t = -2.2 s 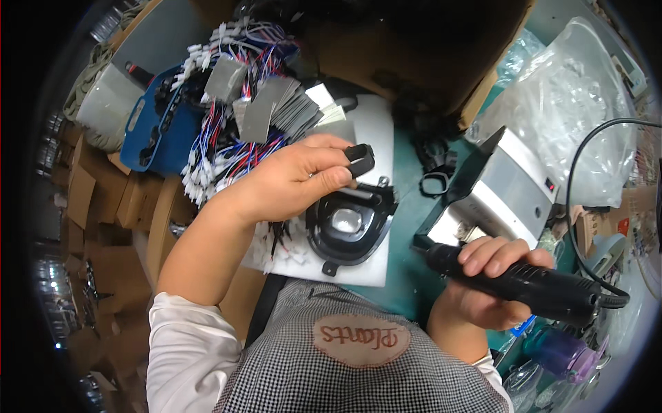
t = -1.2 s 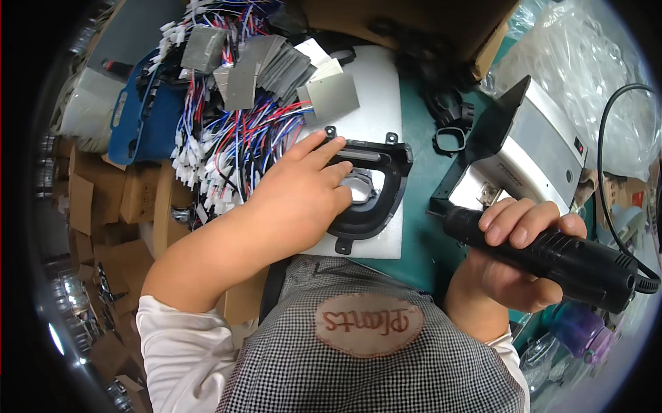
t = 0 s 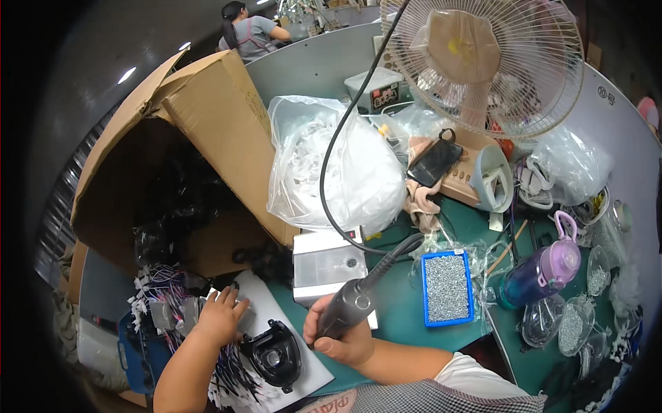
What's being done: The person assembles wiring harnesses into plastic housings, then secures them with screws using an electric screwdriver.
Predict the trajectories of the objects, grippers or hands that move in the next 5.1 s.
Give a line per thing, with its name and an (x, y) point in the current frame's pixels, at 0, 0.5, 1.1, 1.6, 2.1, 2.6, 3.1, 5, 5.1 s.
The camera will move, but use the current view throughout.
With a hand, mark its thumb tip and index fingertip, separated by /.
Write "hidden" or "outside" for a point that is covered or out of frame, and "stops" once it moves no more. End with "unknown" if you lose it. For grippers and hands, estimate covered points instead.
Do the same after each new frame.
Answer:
black electric screwdriver: (346, 308) (345, 307) (348, 316) (363, 351) (360, 328) (350, 328) (333, 330) (370, 352) (373, 353)
square metal LED board with wires: (242, 318) (174, 283) hidden hidden hidden hidden hidden (272, 351) (272, 350)
left hand: (239, 337)/(245, 301) (185, 302)/(155, 266) (152, 324)/(130, 293) (344, 291)/(337, 242) (360, 282)/(347, 235) (296, 283)/(294, 252) (230, 331)/(228, 303) (288, 364)/(259, 335) (288, 365)/(259, 335)
right hand: (315, 349)/(313, 308) (319, 346)/(316, 306) (325, 350)/(325, 305) (333, 388)/(332, 328) (338, 360)/(337, 311) (343, 361)/(341, 303) (340, 365)/(331, 302) (397, 388)/(365, 314) (400, 392)/(371, 318)

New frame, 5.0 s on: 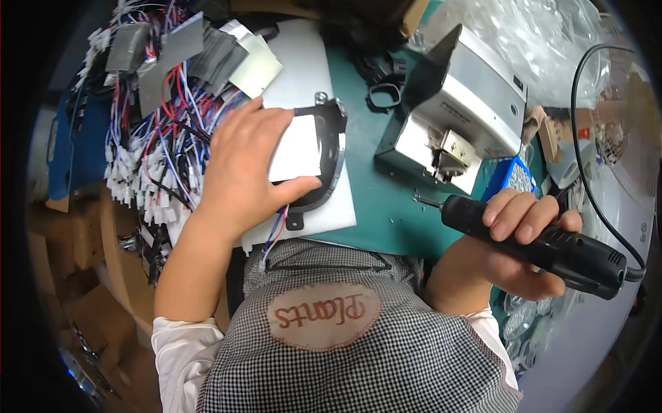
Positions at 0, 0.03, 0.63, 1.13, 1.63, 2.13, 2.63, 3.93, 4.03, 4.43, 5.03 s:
black electric screwdriver: (536, 246) (532, 248) (489, 247) (533, 271) (529, 267) (524, 252) (508, 225) (416, 169) (421, 162) (556, 220) (518, 229)
black plastic lamp housing: (310, 160) (310, 160) (310, 160) (310, 160) (310, 160) (310, 160) (310, 160) (315, 154) (318, 154) (329, 166) (336, 168)
square metal LED board with wires: (295, 149) (295, 147) (296, 149) (296, 149) (296, 149) (302, 156) (282, 150) (311, 152) (313, 152) (320, 160) (323, 160)
small silver screw: hidden hidden hidden (389, 227) (373, 228) (354, 229) (338, 188) (262, 154) (267, 157) hidden hidden
left hand: (301, 180)/(290, 113) (301, 180)/(289, 113) (325, 203)/(294, 109) (367, 253)/(373, 210) (367, 248)/(374, 257) (310, 184)/(299, 102) (291, 184)/(274, 111) (317, 180)/(304, 116) (316, 178)/(306, 115) (321, 187)/(318, 119) (321, 191)/(320, 118)
right hand: (554, 308)/(580, 208) (550, 313)/(577, 214) (490, 297)/(503, 218) (571, 342)/(606, 249) (584, 330)/(608, 231) (577, 323)/(598, 224) (554, 322)/(580, 178) (390, 290)/(362, 107) (394, 266)/(387, 89) (591, 297)/(604, 172) (527, 265)/(536, 201)

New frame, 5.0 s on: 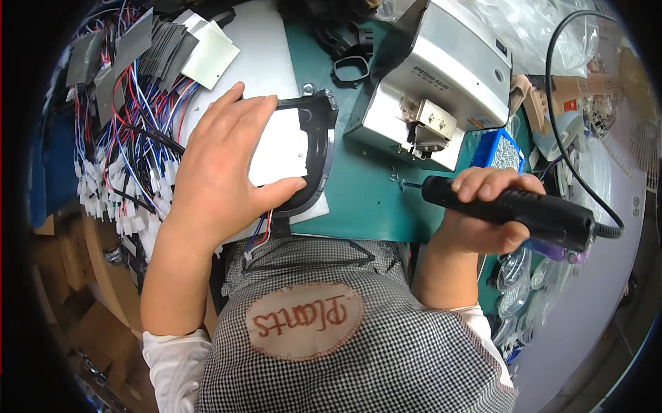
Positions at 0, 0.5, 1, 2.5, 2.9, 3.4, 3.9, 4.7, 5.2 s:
black electric screwdriver: (509, 209) (541, 256) (539, 244) (301, 135) (242, 150) (164, 217) (240, 173) (449, 190) (406, 144)
black plastic lamp housing: (295, 155) (265, 148) (265, 148) (284, 155) (282, 154) (276, 159) (279, 159) (116, 254) hidden
square metal LED board with wires: (279, 148) (265, 150) (265, 150) (279, 141) (277, 138) (270, 138) (273, 138) hidden hidden
small silver screw: (399, 182) (361, 216) hidden hidden hidden hidden hidden hidden hidden
left hand: (283, 181)/(272, 101) (362, 226)/(365, 202) (342, 237)/(346, 238) (271, 182)/(258, 110) (274, 183)/(258, 108) (270, 182)/(255, 118) (277, 184)/(256, 117) (99, 284)/(95, 270) (118, 292)/(114, 282)
right hand: (522, 250)/(528, 177) (581, 335)/(617, 235) (601, 316)/(616, 209) (374, 315)/(321, 4) (343, 369)/(238, 4) (215, 326)/(141, 160) (234, 295)/(209, 104) (397, 286)/(381, 148) (354, 216)/(351, 128)

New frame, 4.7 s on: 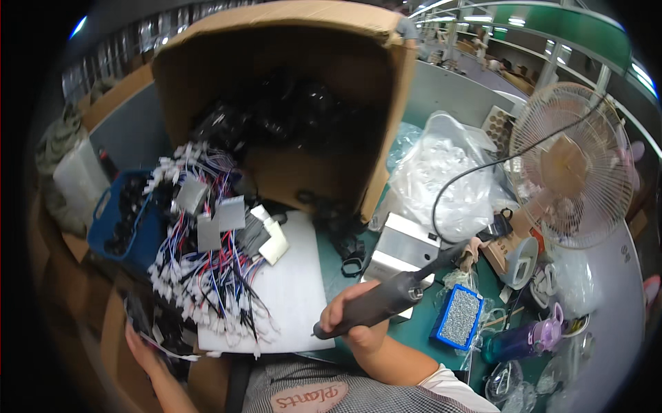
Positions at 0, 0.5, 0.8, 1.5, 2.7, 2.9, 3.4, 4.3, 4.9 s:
black electric screwdriver: (372, 306) (369, 298) (362, 293) (362, 294) (359, 315) (365, 321) (382, 297) (412, 297) (425, 302)
black plastic lamp housing: hidden hidden hidden hidden hidden hidden (299, 181) (310, 298) (310, 298)
left hand: (131, 330)/(131, 320) (143, 347)/(139, 341) (141, 353)/(131, 341) (117, 293)/(120, 286) (294, 155)/(293, 147) (264, 150)/(263, 142) (285, 181)/(285, 170) (331, 255)/(343, 241) (429, 175)/(436, 160)
right hand: (353, 337)/(350, 294) (344, 324)/(345, 291) (333, 323)/(341, 290) (333, 325)/(341, 290) (330, 331)/(334, 295) (334, 337)/(331, 310) (342, 321)/(355, 286) (381, 315)/(398, 278) (377, 315)/(413, 273)

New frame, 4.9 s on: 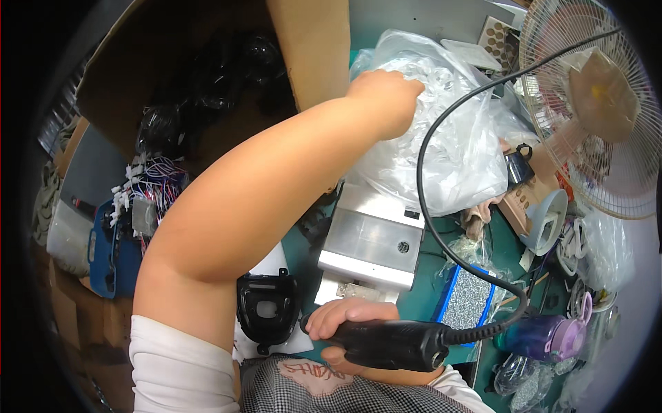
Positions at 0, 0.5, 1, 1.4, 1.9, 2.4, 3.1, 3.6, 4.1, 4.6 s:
black electric screwdriver: (383, 343) (383, 332) (380, 325) (376, 323) (353, 324) (342, 323) (338, 321) (335, 319) (342, 321) (352, 317)
clear plastic lens: hidden hidden (384, 111) (316, 182) (257, 274) (270, 308) (272, 307) (273, 307) (266, 308) (266, 308)
left hand: (403, 113)/(412, 90) (388, 119)/(385, 98) (379, 128)/(375, 109) (313, 163)/(340, 162) (256, 267)/(267, 259) (260, 304)/(255, 299) (262, 306)/(257, 304) (271, 327)/(266, 307) (266, 272)/(264, 250) (280, 214)/(272, 192)
right hand: (319, 355)/(355, 310) (319, 351)/(347, 305) (318, 343)/(344, 301) (324, 341)/(356, 296) (327, 342)/(352, 285) (333, 340)/(348, 277) unknown

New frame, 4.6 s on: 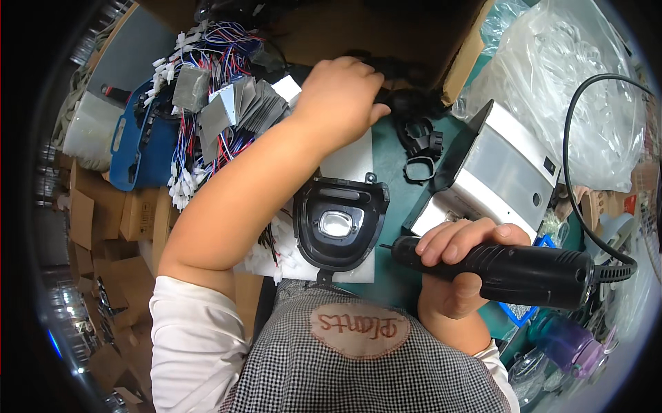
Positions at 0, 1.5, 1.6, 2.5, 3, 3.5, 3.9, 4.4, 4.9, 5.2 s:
black electric screwdriver: (499, 271) (479, 273) (480, 273) (485, 268) (489, 279) (548, 327) (534, 320) (508, 314) (440, 292) (427, 271)
square metal LED board with wires: (214, 115) (214, 115) (214, 115) (217, 116) (95, 130) (235, 189) (258, 201) (301, 225) (342, 218) (343, 220)
small silver screw: hidden hidden hidden hidden hidden hidden hidden hidden (328, 252) (319, 241)
left hand: (379, 111)/(376, 82) (305, 222)/(319, 199) (299, 211)/(312, 184) (227, 142)/(210, 104) (92, 139)/(95, 100) (230, 239)/(241, 150) (257, 249)/(261, 156) (306, 260)/(306, 195) (341, 240)/(343, 190) (344, 240)/(343, 193)
right hand: (465, 286)/(507, 218) (465, 297)/(504, 220) (464, 297)/(503, 220) (463, 279)/(507, 215) (466, 291)/(517, 224) (535, 398)/(607, 297) (513, 382)/(586, 286) (501, 392)/(562, 259) (465, 388)/(486, 237) (458, 363)/(457, 202)

